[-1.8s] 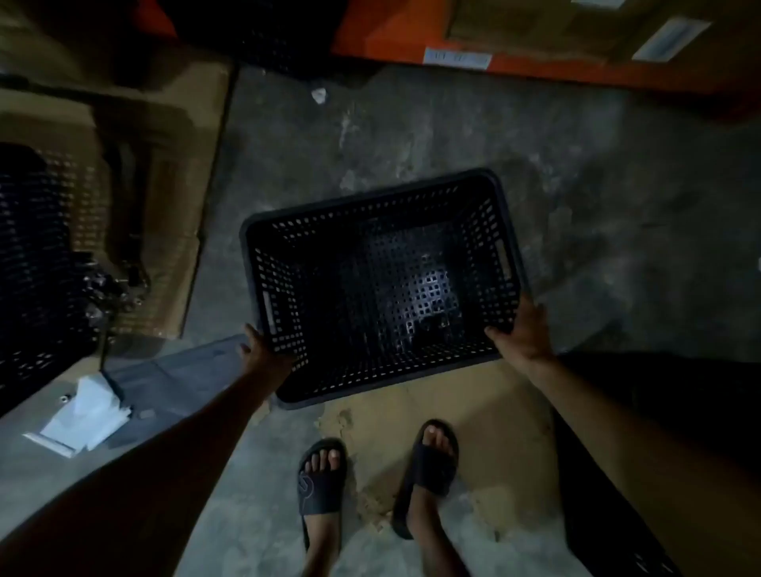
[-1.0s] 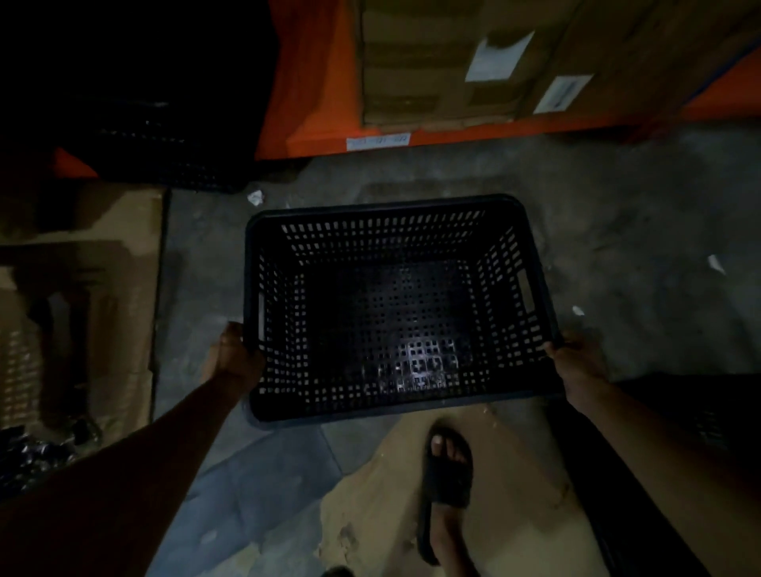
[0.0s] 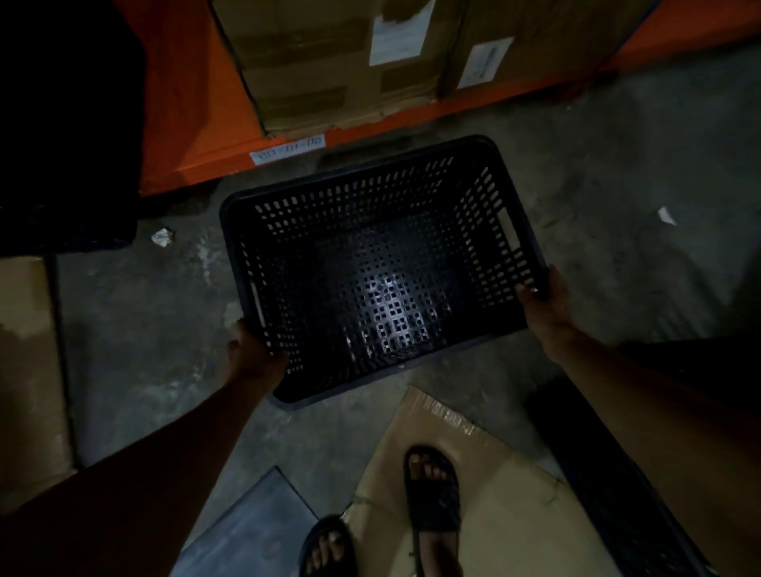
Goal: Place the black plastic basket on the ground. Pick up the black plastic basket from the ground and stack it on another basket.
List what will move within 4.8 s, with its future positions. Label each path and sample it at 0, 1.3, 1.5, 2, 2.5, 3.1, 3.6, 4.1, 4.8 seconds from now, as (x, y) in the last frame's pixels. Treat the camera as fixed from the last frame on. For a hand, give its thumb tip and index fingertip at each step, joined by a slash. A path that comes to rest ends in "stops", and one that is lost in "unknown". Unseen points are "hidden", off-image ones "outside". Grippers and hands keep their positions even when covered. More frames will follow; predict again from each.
black plastic basket: (383, 271) (276, 234) (276, 234) (276, 234) (276, 234) hidden hidden hidden hidden
black plastic basket: (618, 476) (708, 492) (716, 497) outside (701, 365) (422, 234) (410, 226) (416, 229) (403, 236)
left hand: (285, 349)/(251, 327) (642, 432)/(627, 396) (659, 430)/(638, 392) outside (528, 377)/(443, 354) (178, 332)/(151, 351) (157, 318)/(130, 347) (177, 343)/(147, 358) (162, 337)/(133, 356)
right hand: (515, 286)/(543, 269) outside outside outside outside (709, 163)/(682, 191) (654, 142)/(635, 166) (651, 147)/(640, 162) (662, 159)/(653, 159)

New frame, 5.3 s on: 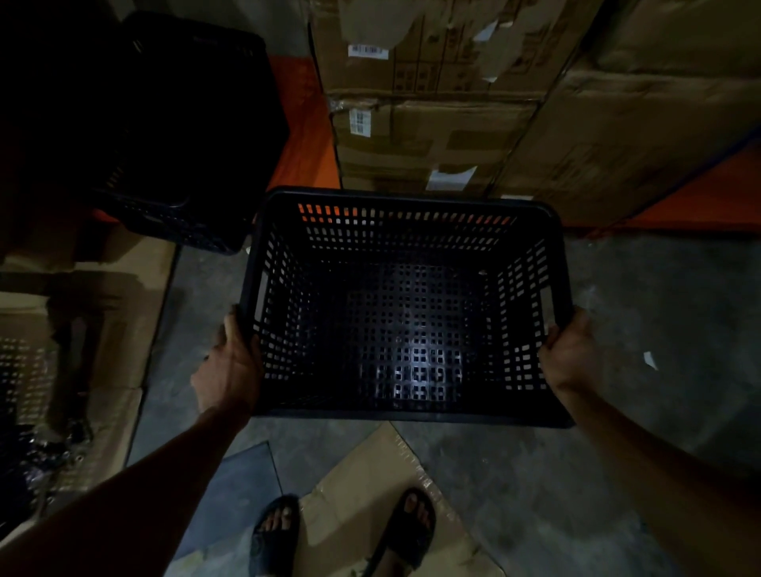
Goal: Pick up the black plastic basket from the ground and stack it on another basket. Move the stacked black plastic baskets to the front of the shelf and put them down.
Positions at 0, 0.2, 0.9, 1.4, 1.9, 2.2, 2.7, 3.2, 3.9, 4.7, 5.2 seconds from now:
black plastic basket: (407, 309) (410, 311) (410, 303) (414, 302) (418, 336) stops
black plastic basket: (190, 131) (190, 131) (190, 131) (190, 131) (190, 131) (190, 131) (181, 135) (181, 167) outside (142, 261) (415, 273)
left hand: (253, 339)/(234, 311) (252, 343)/(236, 290) (251, 343)/(239, 288) (267, 343)/(239, 282) (148, 284)/(145, 271) (101, 253)/(107, 252) (130, 182)/(137, 202) (127, 229)/(136, 224) outside unknown
right hand: (553, 331)/(566, 319) (552, 332)/(580, 291) (541, 328)/(562, 286) (489, 337)/(510, 285) (242, 234)/(273, 206) (174, 177)/(202, 161) (201, 147)/(230, 141) (200, 181)/(214, 164) outside unknown

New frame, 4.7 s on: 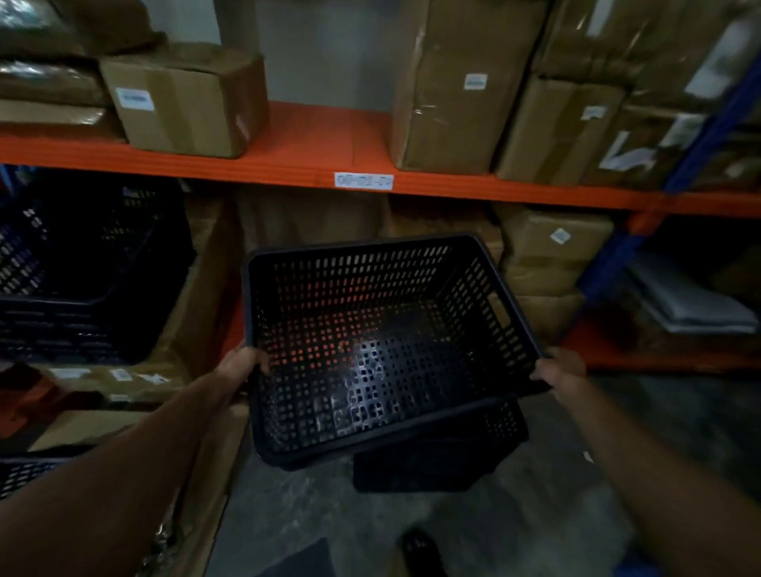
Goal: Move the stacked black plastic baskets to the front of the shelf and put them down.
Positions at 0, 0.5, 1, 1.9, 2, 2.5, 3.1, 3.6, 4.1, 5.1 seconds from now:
black plastic basket: (390, 347) (445, 365) (441, 361) (440, 368) (439, 368) (447, 367) (446, 364) (447, 366) (448, 366) (462, 358)
left hand: (262, 373)/(261, 364) (363, 350)/(370, 341) (378, 345)/(373, 336) (379, 343)/(368, 334) (378, 343)/(369, 335) (383, 346)/(372, 340) (383, 346)/(369, 336) (383, 348)/(369, 346) (384, 345)/(370, 341) (333, 345)/(311, 344)
right hand: (534, 372)/(539, 361) (567, 370)/(577, 376) (553, 358)/(561, 357) (548, 370)/(558, 362) (548, 372)/(557, 365) (550, 368)/(557, 362) (548, 367)/(558, 361) (549, 370)/(560, 362) (547, 372)/(560, 361) (410, 308)/(412, 295)

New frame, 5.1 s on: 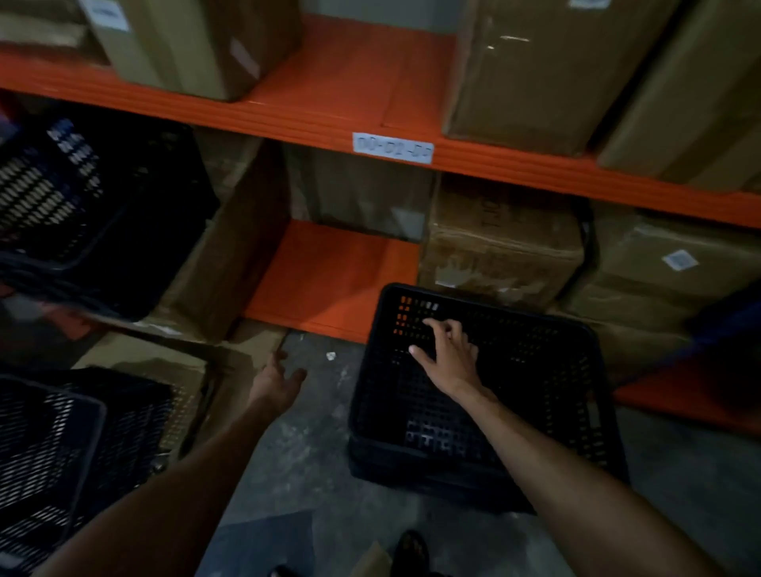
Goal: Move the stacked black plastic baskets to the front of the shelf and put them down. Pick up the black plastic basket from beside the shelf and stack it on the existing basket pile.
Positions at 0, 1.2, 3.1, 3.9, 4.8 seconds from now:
black plastic basket: (95, 208) (95, 208) (172, 279) (508, 370) (532, 349)
left hand: (305, 371)/(285, 360) (33, 240)/(5, 261) outside (298, 350)/(335, 320) (378, 331)/(394, 300)
right hand: (412, 346)/(424, 324) (125, 187)/(162, 180) (298, 282)/(411, 290) (731, 456)/outside (746, 398)/(758, 397)

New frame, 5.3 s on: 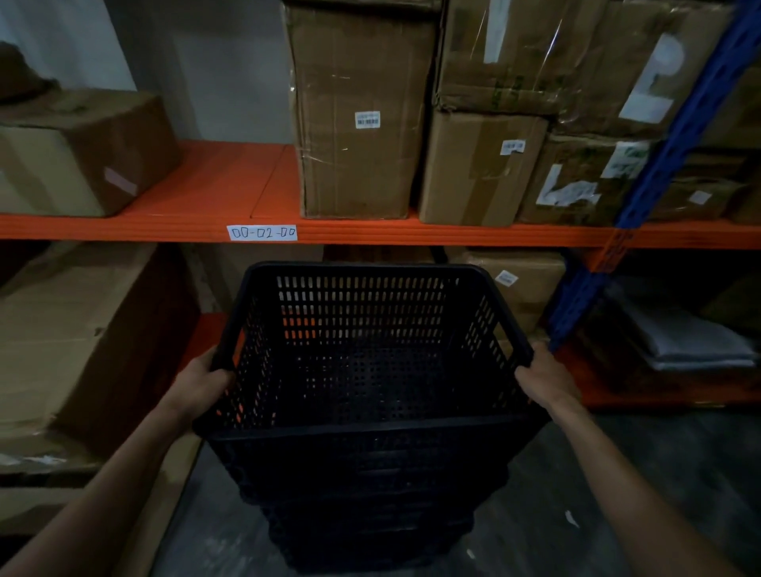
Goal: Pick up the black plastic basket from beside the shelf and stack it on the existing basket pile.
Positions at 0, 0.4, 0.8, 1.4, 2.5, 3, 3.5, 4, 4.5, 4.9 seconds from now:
black plastic basket: (375, 371) (376, 363) (379, 358) (385, 361) (376, 360) (380, 365) (385, 364) (386, 363) (382, 365) (392, 349)
left hand: (231, 376)/(238, 348) (238, 368)/(239, 344) (238, 364)/(245, 346) (246, 368)/(250, 352) (250, 365)/(241, 353) (253, 374)/(248, 357) (252, 366)/(246, 345) (253, 362)/(244, 347) (258, 367)/(237, 341) (218, 357)/(192, 342)
right hand: (516, 369)/(516, 349) (520, 365)/(518, 353) (522, 354)/(524, 351) (526, 360)/(527, 357) (513, 370)/(535, 347) (518, 374)/(537, 349) (520, 380)/(550, 352) (518, 379)/(546, 351) (506, 372)/(519, 332) (348, 348)/(357, 326)

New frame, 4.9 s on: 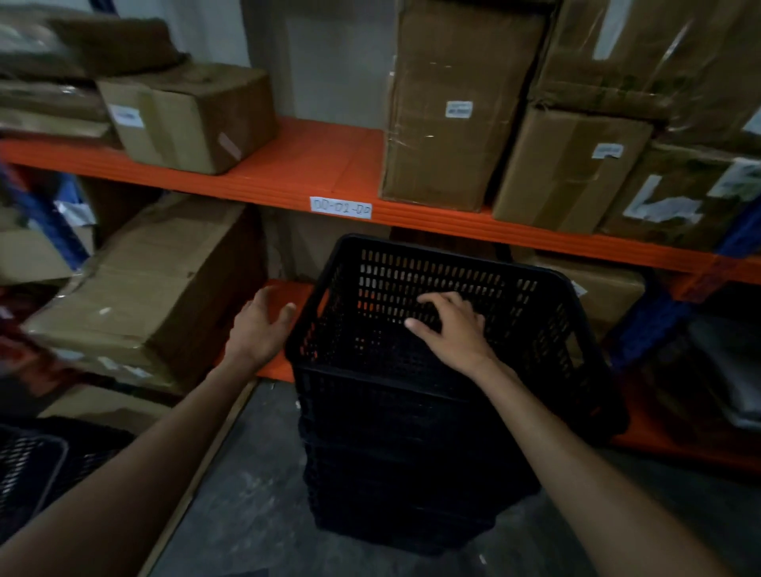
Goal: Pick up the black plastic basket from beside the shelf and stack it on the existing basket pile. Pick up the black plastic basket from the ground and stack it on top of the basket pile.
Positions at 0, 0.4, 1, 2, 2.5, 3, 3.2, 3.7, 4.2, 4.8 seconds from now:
black plastic basket: (42, 470) (42, 470) (42, 470) outside outside outside (22, 191) (316, 154) (439, 225) (472, 255)
left hand: (292, 305)/(272, 289) (34, 403)/(41, 408) outside outside outside outside outside outside (171, 67)/(164, 74) (279, 141)/(266, 146)
right hand: (406, 317)/(416, 300) (74, 345)/(89, 325) outside (39, 434)/(39, 415) outside (122, 231)/(120, 214) (217, 140)/(222, 125) (497, 47)/(501, 55) (711, 174)/(700, 164) (709, 203)/(719, 210)

